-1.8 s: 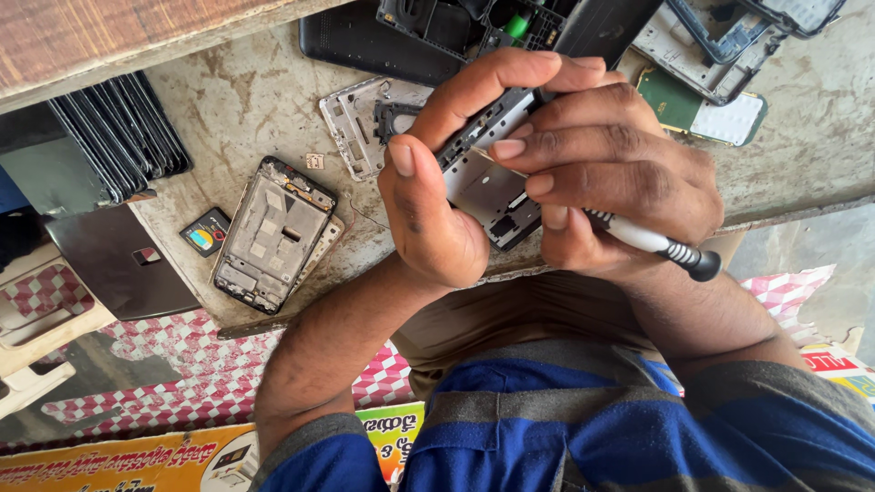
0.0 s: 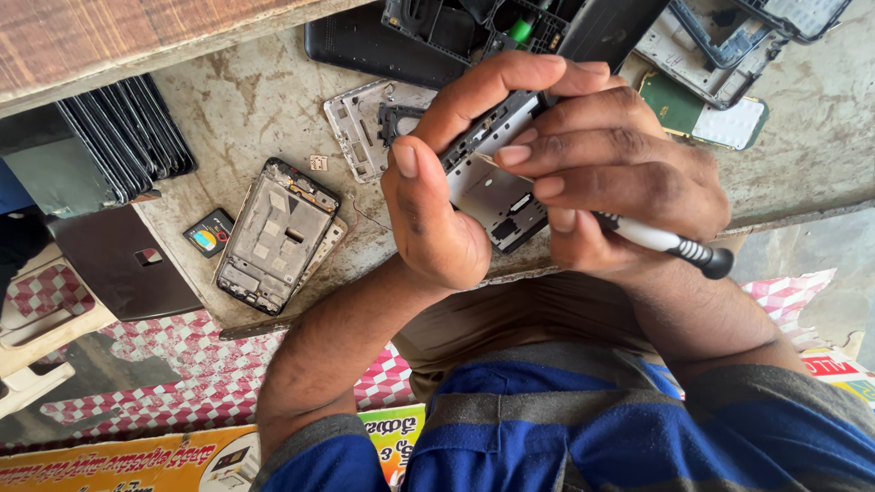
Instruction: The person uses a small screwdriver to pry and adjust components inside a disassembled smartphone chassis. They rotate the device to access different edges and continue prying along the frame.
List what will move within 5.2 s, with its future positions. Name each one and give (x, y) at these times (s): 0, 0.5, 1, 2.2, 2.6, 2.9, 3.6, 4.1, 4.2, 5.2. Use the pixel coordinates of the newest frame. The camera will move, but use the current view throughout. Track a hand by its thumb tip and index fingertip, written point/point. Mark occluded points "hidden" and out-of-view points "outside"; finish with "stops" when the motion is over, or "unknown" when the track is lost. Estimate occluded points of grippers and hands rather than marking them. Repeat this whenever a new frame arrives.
black and silver smartphone chassis: (498, 178) (495, 177) (492, 177) (493, 174) (494, 174) (496, 173) (492, 173) (507, 163) (509, 164) (486, 194)
black and white precision screwdriver: (608, 221) (601, 222) (596, 222) (606, 218) (598, 221) (605, 217) (595, 222) (652, 212) (661, 216) (673, 355)
right hand: (548, 194)/(556, 188) (543, 194)/(551, 192) (539, 188)/(548, 188) (545, 190)/(558, 188) (538, 191)/(546, 190) (546, 190)/(557, 185) (534, 189)/(539, 192) (617, 220)/(606, 174) (638, 226)/(614, 174) (643, 319)/(652, 309)

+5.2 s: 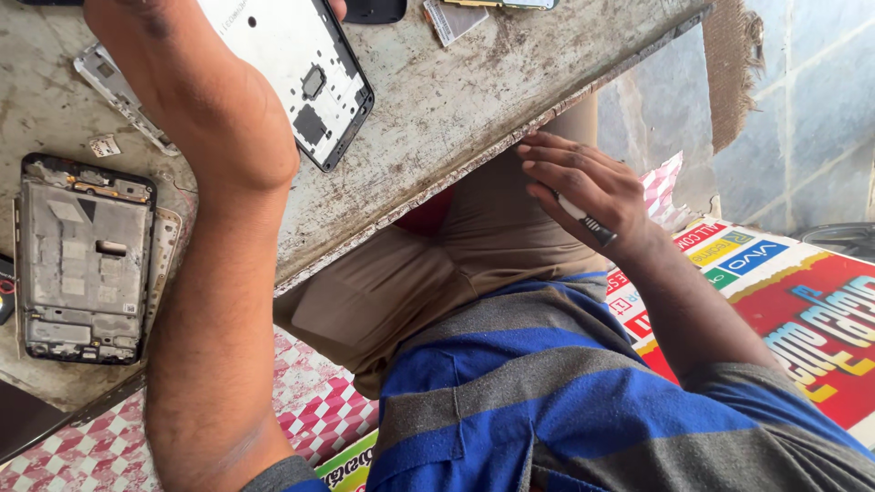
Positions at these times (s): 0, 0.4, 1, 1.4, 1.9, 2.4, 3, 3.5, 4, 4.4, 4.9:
black and silver smartphone chassis: (280, 41) (282, 67) (293, 50) outside outside outside outside outside outside stops
black and white precision screwdriver: (569, 205) (597, 189) (707, 119) outside outside (471, 5) (478, 11) outside outside outside outside
right hand: (533, 186)/(534, 167) (554, 162)/(559, 161) (681, 145)/(674, 74) outside (393, 1)/outside (403, 22)/outside (411, 12)/outside outside outside outside outside

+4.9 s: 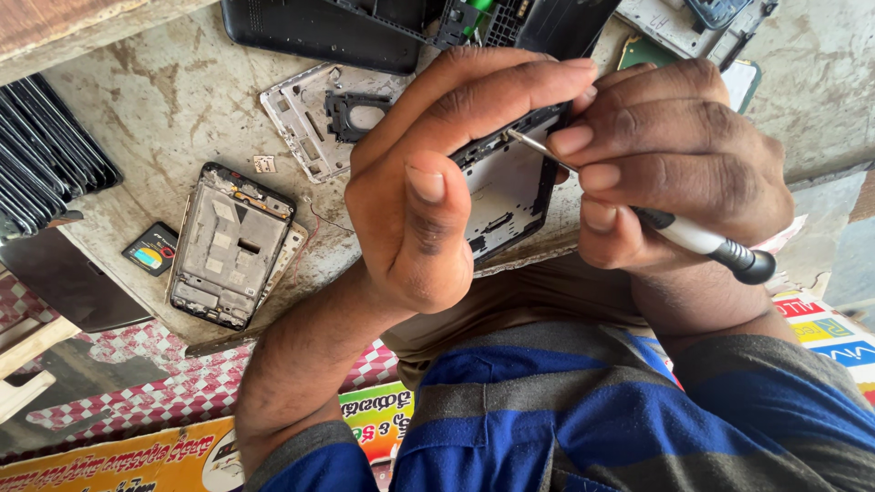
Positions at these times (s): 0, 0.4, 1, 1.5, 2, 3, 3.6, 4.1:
black and silver smartphone chassis: (502, 183) (506, 184) (509, 195) (507, 196) (508, 194) (515, 191) stops
black and white precision screwdriver: (648, 215) (662, 213) (657, 217) (656, 215) (668, 213) (658, 214) (664, 216) (656, 225)
left hand: (420, 177)/(555, 88) (410, 177)/(558, 92) (425, 194)/(562, 92) (414, 186)/(556, 96) (405, 185)/(557, 96) (411, 188)/(563, 84) (412, 181)/(561, 90) (421, 196)/(568, 91)

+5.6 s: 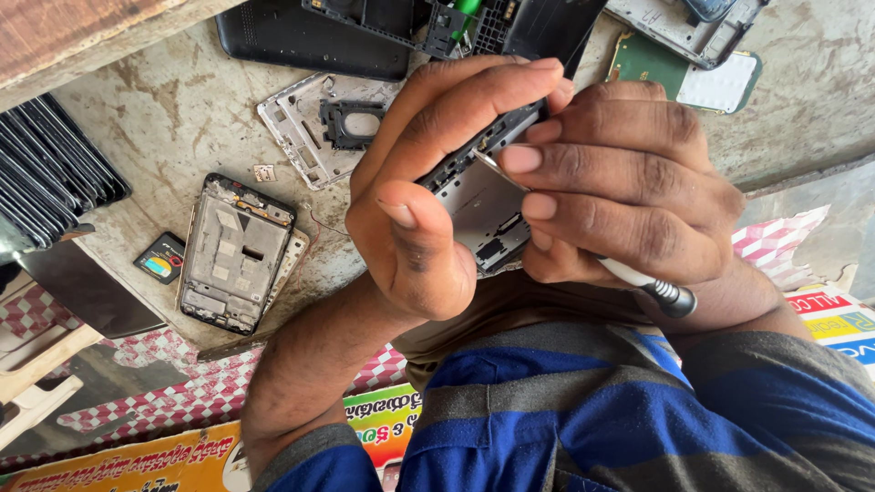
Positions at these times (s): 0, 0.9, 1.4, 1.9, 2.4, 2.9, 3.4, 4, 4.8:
black and white precision screwdriver: (593, 251) (600, 256) (596, 251) (603, 250) (610, 242) (604, 243) (606, 229) (611, 243) (614, 238)
left hand: (384, 217)/(535, 80) (381, 225)/(540, 83) (384, 217)/(534, 77) (383, 218)/(532, 76) (378, 204)/(529, 86) (377, 218)/(532, 74) (378, 199)/(524, 64) (385, 210)/(538, 70) (391, 216)/(537, 73)
right hand: (519, 215)/(537, 204) (527, 211)/(548, 207) (520, 192)/(538, 195) (520, 200)/(545, 196) (532, 193)/(559, 194) (537, 196)/(555, 197) (531, 180)/(554, 178) (538, 194)/(560, 194) (536, 188)/(567, 187)

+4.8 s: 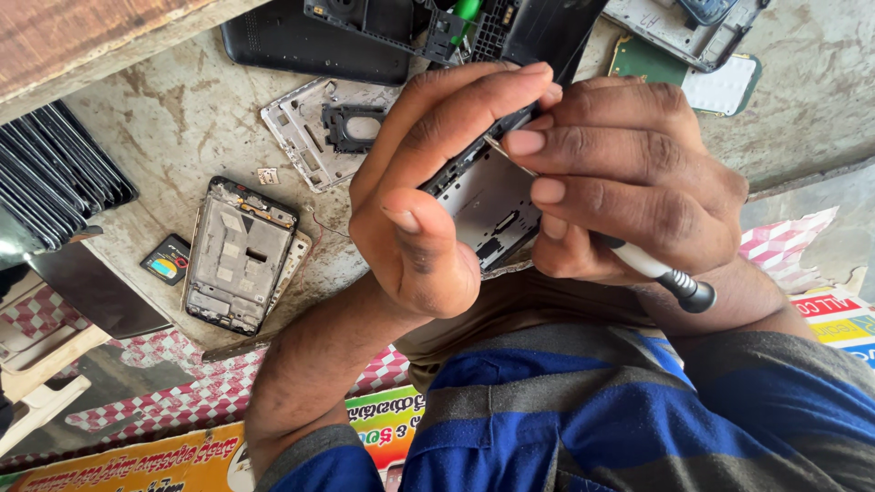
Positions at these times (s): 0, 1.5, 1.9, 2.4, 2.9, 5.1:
black and silver smartphone chassis: (489, 191) (490, 186) (491, 192) (489, 193) (484, 199) (426, 170)
black and white precision screwdriver: (607, 238) (679, 194) (688, 199) (674, 200) (659, 209) (684, 373)
left hand: (388, 215)/(530, 78) (426, 182)/(558, 87) (414, 188)/(550, 103) (411, 201)/(554, 95) (396, 206)/(546, 87) (307, 111)/(356, 66)
right hand: (531, 190)/(560, 188) (607, 174)/(614, 157) (633, 191)/(628, 158) (606, 179)/(610, 162) (590, 193)/(600, 182) (623, 345)/(660, 314)

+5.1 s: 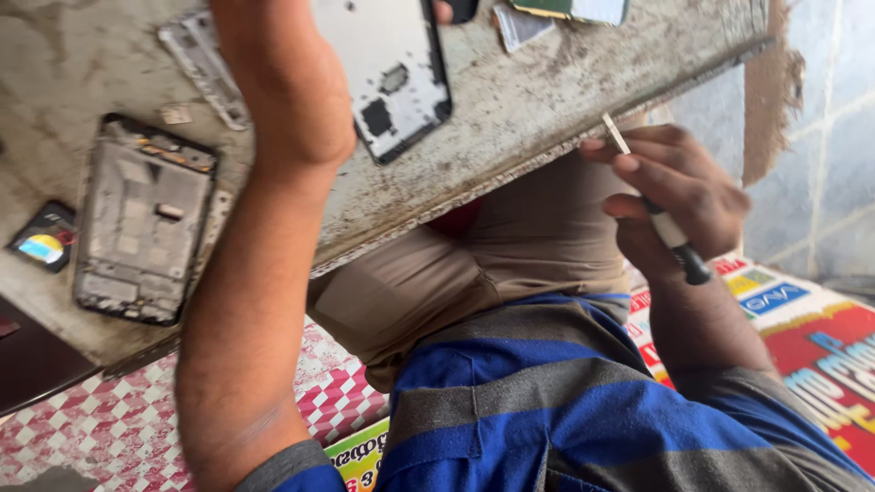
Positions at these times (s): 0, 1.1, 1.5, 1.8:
black and silver smartphone chassis: (380, 61) outside outside outside
black and white precision screwdriver: (655, 208) outside outside (560, 7)
right hand: (596, 199)/(623, 162) outside (484, 13)/outside outside

